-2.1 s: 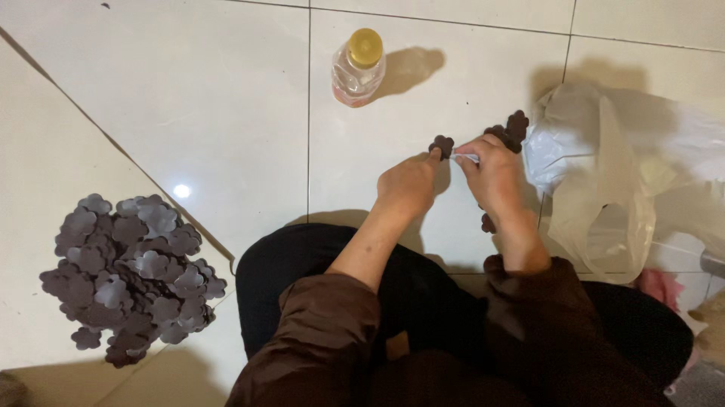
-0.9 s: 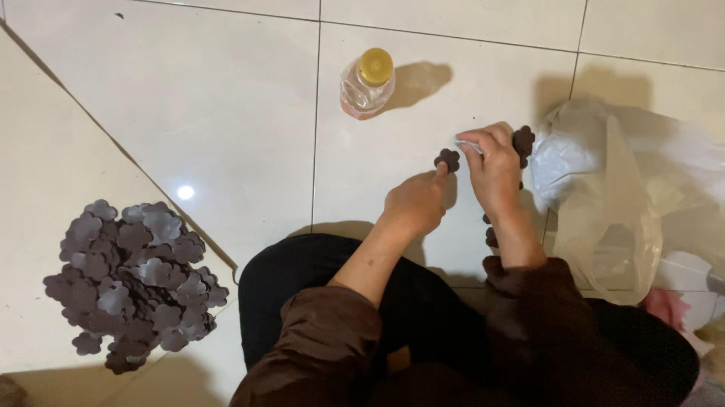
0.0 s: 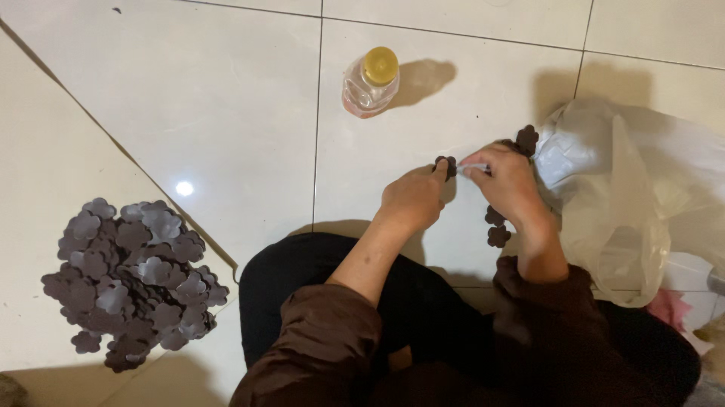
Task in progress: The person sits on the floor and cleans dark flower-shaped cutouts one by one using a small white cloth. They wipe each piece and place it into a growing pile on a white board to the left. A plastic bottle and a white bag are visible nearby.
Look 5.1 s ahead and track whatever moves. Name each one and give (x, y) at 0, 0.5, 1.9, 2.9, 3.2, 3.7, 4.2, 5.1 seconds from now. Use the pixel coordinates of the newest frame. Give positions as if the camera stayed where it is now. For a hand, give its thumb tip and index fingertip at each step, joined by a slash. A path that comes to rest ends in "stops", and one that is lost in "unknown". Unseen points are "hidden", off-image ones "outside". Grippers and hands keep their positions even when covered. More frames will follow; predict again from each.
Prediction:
small white cloth: (471, 167) (466, 165) (458, 155) (445, 169) (450, 163) (465, 166) (475, 166) (469, 156)
left hand: (438, 205)/(443, 161) (438, 204)/(442, 159) (435, 225)/(447, 173) (441, 224)/(450, 179) (441, 228)/(444, 170) (444, 226)/(444, 170) (443, 174)/(446, 171) (434, 169)/(438, 160)
right hand: (466, 172)/(464, 164) (458, 168)/(460, 160) (451, 156)/(453, 145) (433, 173)/(436, 167) (439, 165)/(445, 158) (457, 167)/(467, 162) (465, 170)/(471, 164) (460, 158)/(468, 152)

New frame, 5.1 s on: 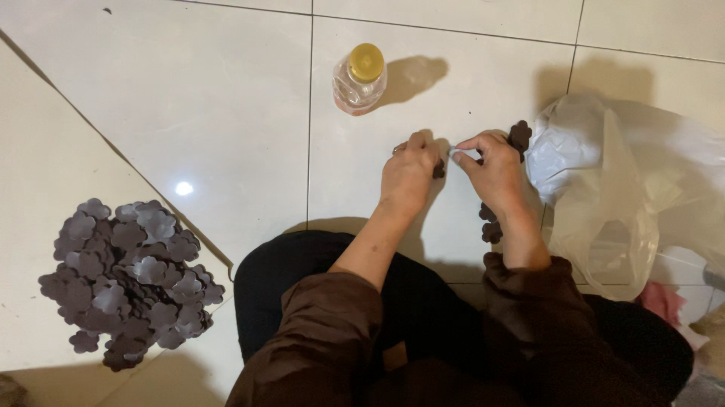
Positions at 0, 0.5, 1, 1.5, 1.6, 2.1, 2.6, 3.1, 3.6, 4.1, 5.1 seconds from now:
small white cloth: (464, 153) (450, 174) (449, 163) (445, 174) (445, 166) (437, 138) (465, 142) (450, 169) (453, 163) (450, 175) (447, 161)
left hand: (430, 166)/(433, 157) (431, 174)/(429, 157) (424, 169)/(409, 150) (421, 168)/(410, 157) (419, 169)/(409, 153) (413, 170)/(416, 159) (416, 162)/(414, 158) (427, 165)/(417, 159) (433, 169)/(419, 160) (432, 165)/(422, 157) (424, 163)/(427, 160)
right hand: (456, 155)/(464, 148) (443, 174)/(446, 166) (441, 163)/(445, 158) (440, 175)/(437, 163) (440, 167)/(441, 156) (428, 143)/(428, 131) (454, 144)/(459, 136) (444, 162)/(446, 156) (445, 158)/(453, 158) (452, 173)/(452, 168) (446, 159)/(448, 154)

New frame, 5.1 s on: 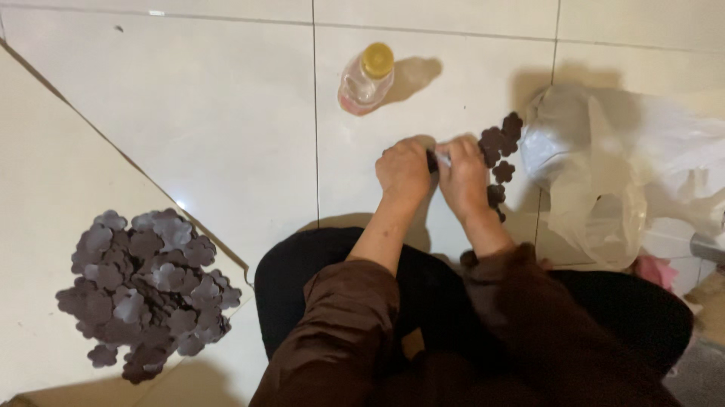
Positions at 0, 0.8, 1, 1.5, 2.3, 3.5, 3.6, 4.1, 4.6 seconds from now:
dark flower-shaped cutout: (432, 161) (408, 160) (402, 162) (389, 167) (414, 161) (426, 161) stops
small white cloth: (443, 158) (441, 174) (430, 167) (408, 163) (450, 155) (456, 158) (438, 160) (447, 156) (441, 161)
left hand: (420, 162)/(422, 160) (403, 162)/(410, 148) (403, 171)/(402, 158) (386, 157)/(380, 151) (405, 172)/(404, 162) (425, 205)/(420, 167) (423, 205)/(419, 166) (429, 211)/(419, 170) (429, 205)/(423, 166)
right hand: (442, 157)/(443, 152) (434, 174)/(439, 170) (421, 165)/(428, 159) (400, 164)/(406, 161) (440, 156)/(446, 150) (443, 162)/(444, 155) (435, 160)/(436, 152) stops

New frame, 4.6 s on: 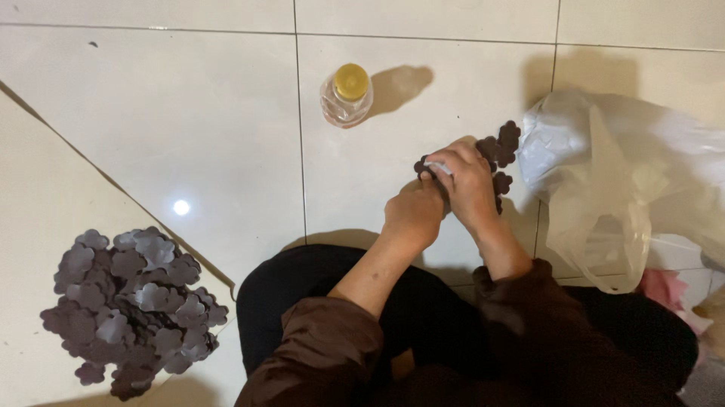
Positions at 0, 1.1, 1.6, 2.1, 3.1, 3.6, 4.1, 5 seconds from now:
dark flower-shaped cutout: (425, 167) (402, 160) (407, 161) (421, 165) (425, 167) stops
small white cloth: (438, 167) (412, 164) (415, 173) (442, 165) (445, 160) (425, 170) (453, 178) (450, 164)
left hand: (426, 211)/(421, 171) (398, 212)/(396, 168) (414, 201)/(405, 166) (412, 218)/(415, 176) (432, 225)/(420, 173) (439, 228)/(424, 175) (437, 221)/(421, 174) (419, 193)/(422, 185)
right hand: (436, 165)/(436, 158) (410, 164)/(410, 156) (413, 173)/(412, 163) (438, 166)/(439, 158) (443, 165)/(438, 154) (433, 170)/(425, 162) (448, 178)/(442, 169) (444, 166)/(447, 158)

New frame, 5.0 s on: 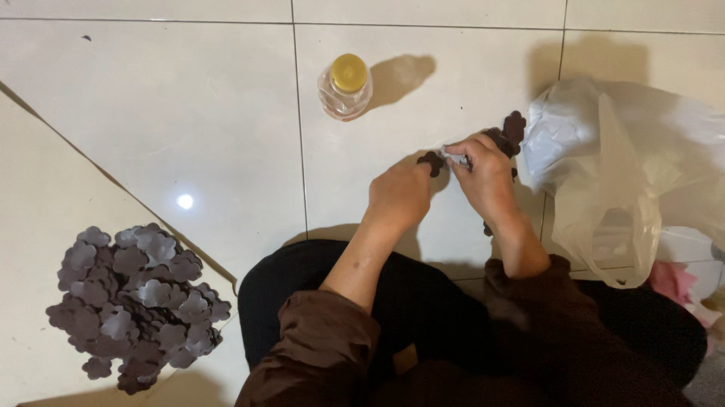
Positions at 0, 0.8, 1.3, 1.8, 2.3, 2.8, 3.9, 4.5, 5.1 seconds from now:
small white cloth: (453, 156) (445, 166) (445, 165) (435, 159) (455, 150) (426, 167) (443, 162) (443, 179) (443, 177)
left hand: (422, 186)/(425, 178) (417, 185)/(424, 169) (417, 189)/(423, 163) (420, 185)/(426, 172) (416, 192)/(423, 172) (423, 200)/(423, 175) (430, 210)/(421, 163) (416, 195)/(424, 169) (414, 192)/(426, 163)
right hand: (448, 158)/(450, 149) (441, 167)/(444, 159) (439, 170)/(439, 164) (437, 161)/(434, 149) (445, 152)/(441, 143) (439, 163)/(423, 156) (447, 163)/(438, 151) (446, 178)/(446, 171) (436, 176)/(441, 172)

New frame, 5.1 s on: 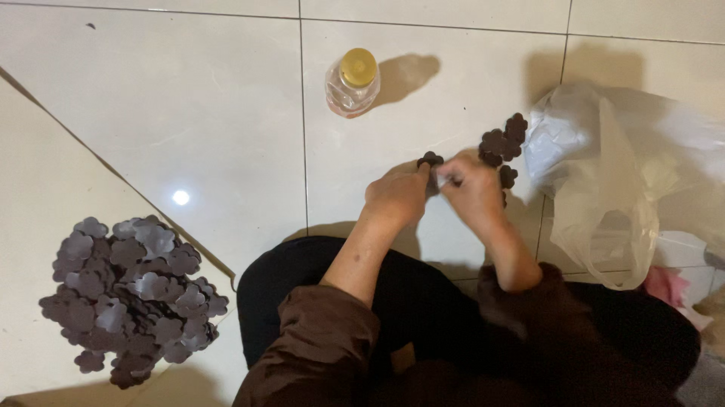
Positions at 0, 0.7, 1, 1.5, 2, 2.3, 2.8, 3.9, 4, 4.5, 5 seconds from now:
dark flower-shaped cutout: (431, 163) (430, 162) (430, 163) (428, 165) (428, 157) (427, 150) (449, 185) (527, 384) (527, 388) (513, 370) (497, 337)
small white cloth: (442, 179) (440, 177) (450, 164) (454, 161) (471, 151) (475, 171) (505, 188) (500, 185) stops
left hand: (413, 192)/(426, 163) (415, 185)/(424, 175) (417, 179)/(424, 175) (410, 158)/(410, 156) (420, 165)/(415, 141) (416, 146)/(424, 130) (443, 189)/(442, 182) (510, 394)/(521, 349) (510, 398)/(522, 356) (496, 383)/(500, 339) (479, 348)/(476, 314)
right hand: (435, 177)/(440, 173) (439, 178)/(438, 168) (440, 170)/(443, 163) (446, 165)/(449, 158) (465, 153)/(469, 144) (476, 171)/(479, 160) (510, 180)/(509, 179) (509, 166)/(501, 167) stops

